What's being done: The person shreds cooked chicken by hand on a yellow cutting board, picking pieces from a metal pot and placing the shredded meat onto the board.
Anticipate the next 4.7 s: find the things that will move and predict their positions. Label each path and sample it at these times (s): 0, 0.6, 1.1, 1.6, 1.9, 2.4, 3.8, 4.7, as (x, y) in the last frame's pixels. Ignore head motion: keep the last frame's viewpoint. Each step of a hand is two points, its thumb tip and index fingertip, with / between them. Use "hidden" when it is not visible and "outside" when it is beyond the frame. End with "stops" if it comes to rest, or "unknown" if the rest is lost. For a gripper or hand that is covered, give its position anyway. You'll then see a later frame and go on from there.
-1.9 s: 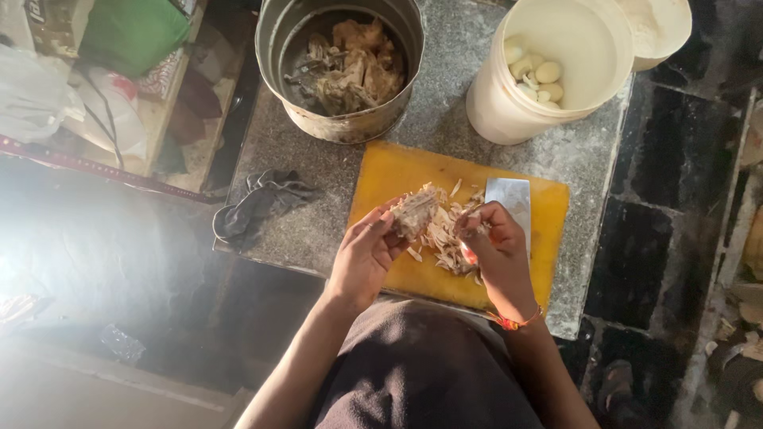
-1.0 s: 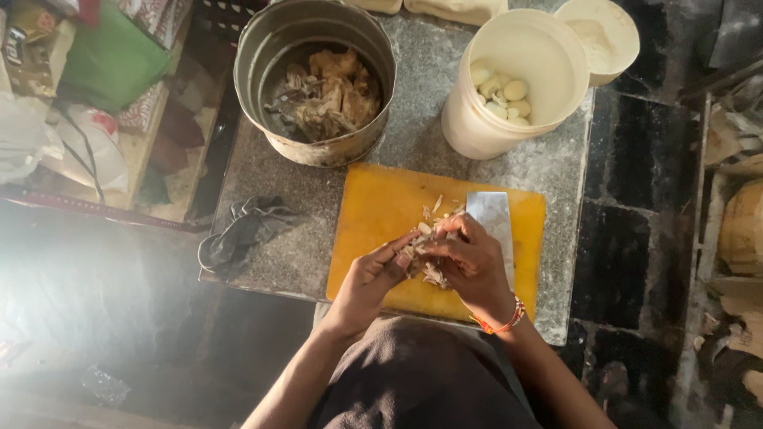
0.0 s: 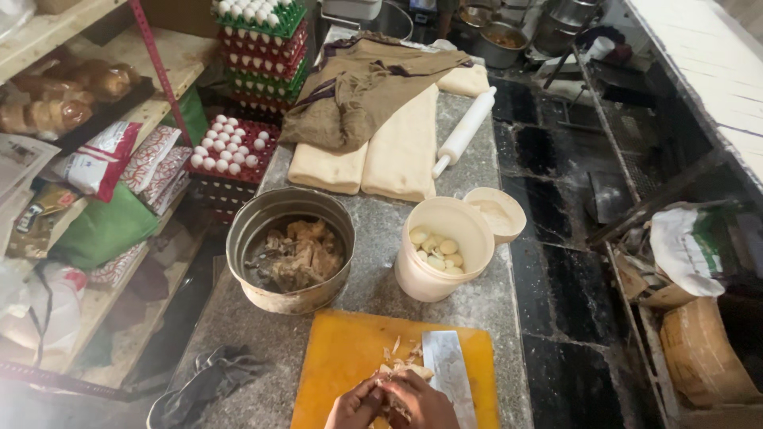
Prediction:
small bony chicken piece: (387, 379) (398, 374) (400, 366) (396, 357) (395, 356) (381, 339) (302, 249) (308, 271)
left hand: (377, 392)/(387, 375) (374, 384)/(388, 379) (373, 368)/(390, 356) (377, 365)/(387, 348) (374, 362)/(386, 349) (360, 342)/(369, 334) (300, 244)/(299, 230) (378, 374)/(383, 355)
right hand: (389, 410)/(382, 381) (391, 400)/(383, 383) (406, 376)/(411, 365) (395, 371)/(396, 356) (390, 371)/(396, 361) (411, 383)/(416, 373) (399, 335)/(396, 338) (415, 362)/(404, 360)

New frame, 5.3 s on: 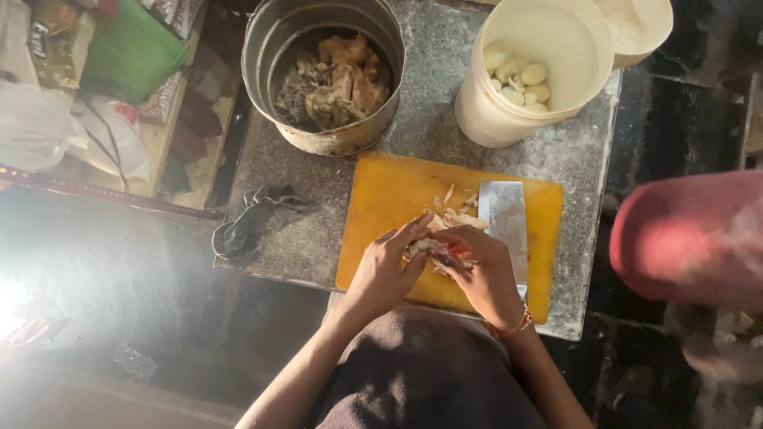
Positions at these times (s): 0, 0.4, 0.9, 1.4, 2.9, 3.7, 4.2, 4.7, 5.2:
small chicken scrap: (427, 247) (428, 237) (419, 239) (416, 233) (449, 257) (458, 250) (398, 172) (332, 194) (332, 194)
left hand: (426, 251)/(428, 210) (425, 254)/(427, 232) (408, 256)/(412, 239) (411, 259)/(414, 245) (433, 270)/(437, 255) (437, 256)/(438, 249) (364, 176)/(362, 174) (363, 123)/(371, 128) (422, 240)/(423, 233)
right hand: (432, 256)/(433, 232) (443, 253)/(445, 233) (434, 251)/(433, 247) (432, 257)/(423, 243) (459, 271)/(454, 258) (460, 252)/(459, 245) (483, 247)/(485, 241) (460, 247)/(462, 242) (468, 257)/(478, 251)

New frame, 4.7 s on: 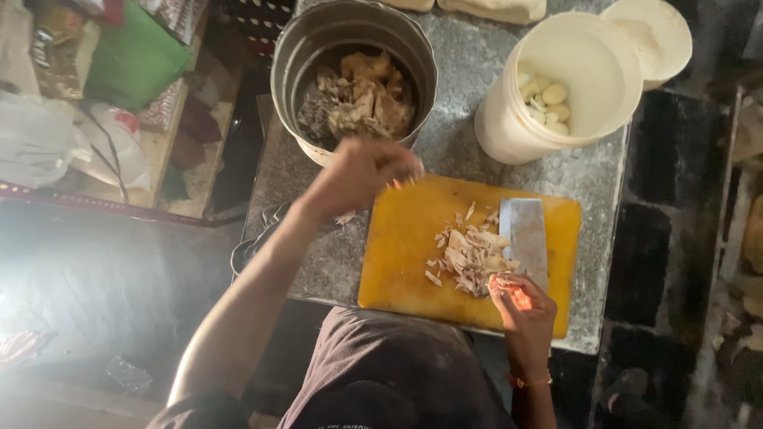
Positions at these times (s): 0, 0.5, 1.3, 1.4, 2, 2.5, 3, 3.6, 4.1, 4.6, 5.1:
large cooked chicken piece: (372, 94) (372, 94) (372, 94) (372, 94) (372, 94) (378, 120) (377, 105) (426, 235) (439, 261) (434, 249) (436, 250)
left hand: (408, 165)/(414, 169) (472, 289)/(471, 280) (410, 270)/(413, 261) (393, 255)/(388, 248) (369, 207)/(361, 188) (313, 141)/(316, 107) (307, 183)/(307, 163) (410, 286)/(385, 246) (432, 273)/(419, 241) (424, 267)/(419, 248) (427, 277)/(422, 253)
right hand: (495, 286)/(495, 280) (517, 306)/(528, 302) (496, 281)/(497, 272) (489, 276)/(491, 264) (489, 191)/(487, 182) (378, 133)/(373, 119) (395, 106)/(384, 97) (442, 243)/(438, 229) (455, 268)/(453, 249) (440, 273)/(449, 231) (435, 266)/(445, 230)

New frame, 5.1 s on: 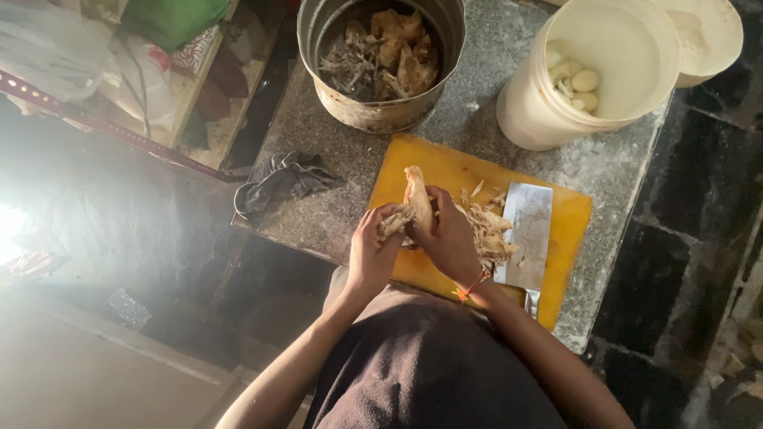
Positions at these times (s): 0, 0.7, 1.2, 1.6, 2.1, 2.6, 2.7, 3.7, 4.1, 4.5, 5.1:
large cooked chicken piece: (411, 209) (417, 217) (419, 227) (419, 231) (420, 241) (399, 218) (399, 215) (440, 188) (414, 188) (428, 192) (436, 202)
left hand: (399, 233)/(398, 209) (399, 222)/(402, 208) (408, 232)/(411, 219) (399, 238)/(402, 217) (396, 242)/(403, 222) (374, 225)/(380, 200) (377, 220)/(383, 200) (420, 203)/(419, 187) (388, 196)/(394, 187) (411, 204)/(407, 189) (417, 210)/(416, 196)
right hand: (408, 223)/(424, 190) (428, 215)/(427, 202) (422, 216)/(429, 189) (442, 212)/(438, 194) (498, 212)/(488, 201) (488, 213)/(487, 211) (480, 216)/(485, 210) (457, 197)/(460, 186) (475, 208)/(477, 208) (455, 216)/(459, 203) (461, 200)/(466, 201)

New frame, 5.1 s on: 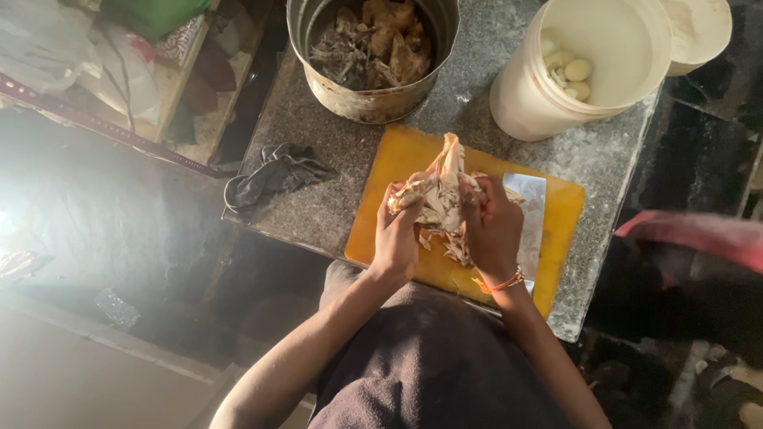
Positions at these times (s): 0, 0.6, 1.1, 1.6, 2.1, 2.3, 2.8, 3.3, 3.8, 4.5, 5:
large cooked chicken piece: (436, 193) (419, 188) (442, 203) (440, 203) (433, 204) (427, 201) (418, 193) (439, 220) (443, 221) (442, 228) (425, 208)
left hand: (419, 200)/(417, 185) (398, 193)/(399, 183) (422, 204)/(424, 191) (425, 203)/(423, 194) (418, 199)/(422, 188) (412, 196)/(418, 187) (398, 185)/(409, 178) (422, 201)/(442, 202) (423, 205)/(440, 203) (427, 215)/(438, 210) (407, 207)/(405, 195)
right hand: (463, 189)/(468, 190) (491, 214)/(491, 205) (462, 198)/(472, 166) (442, 206)/(462, 179) (455, 210)/(462, 194) (459, 214)/(467, 202) (488, 214)/(487, 208) (471, 195)/(464, 188) (504, 189)/(492, 190) (490, 198)/(482, 202) (481, 215)/(480, 205)

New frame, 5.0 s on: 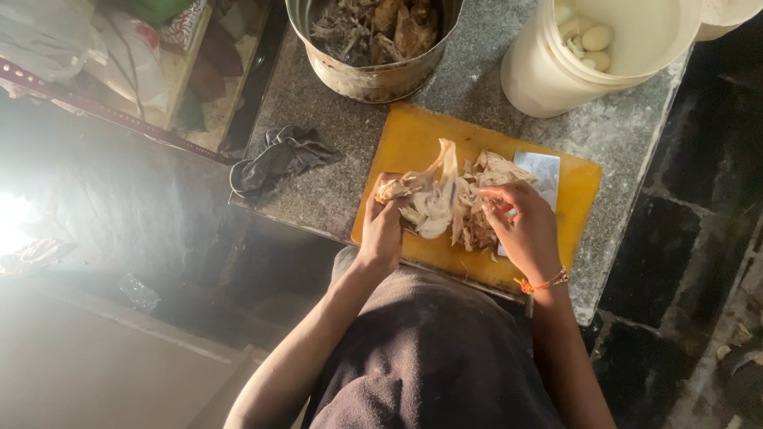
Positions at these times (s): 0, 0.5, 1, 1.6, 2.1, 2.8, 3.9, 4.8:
left hand: (408, 196)/(406, 183) (398, 195)/(399, 175) (391, 191)/(401, 181) (404, 197)/(408, 176) (402, 192)/(404, 171) (413, 187)/(416, 177) (396, 184)/(404, 176) (402, 185)/(409, 176)
right hand: (484, 202)/(484, 192) (416, 239)/(420, 196) (430, 238)/(426, 214) (413, 238)/(456, 161) (422, 224)/(448, 158) (446, 195)/(454, 169) (477, 205)/(481, 192) (441, 204)/(450, 175)

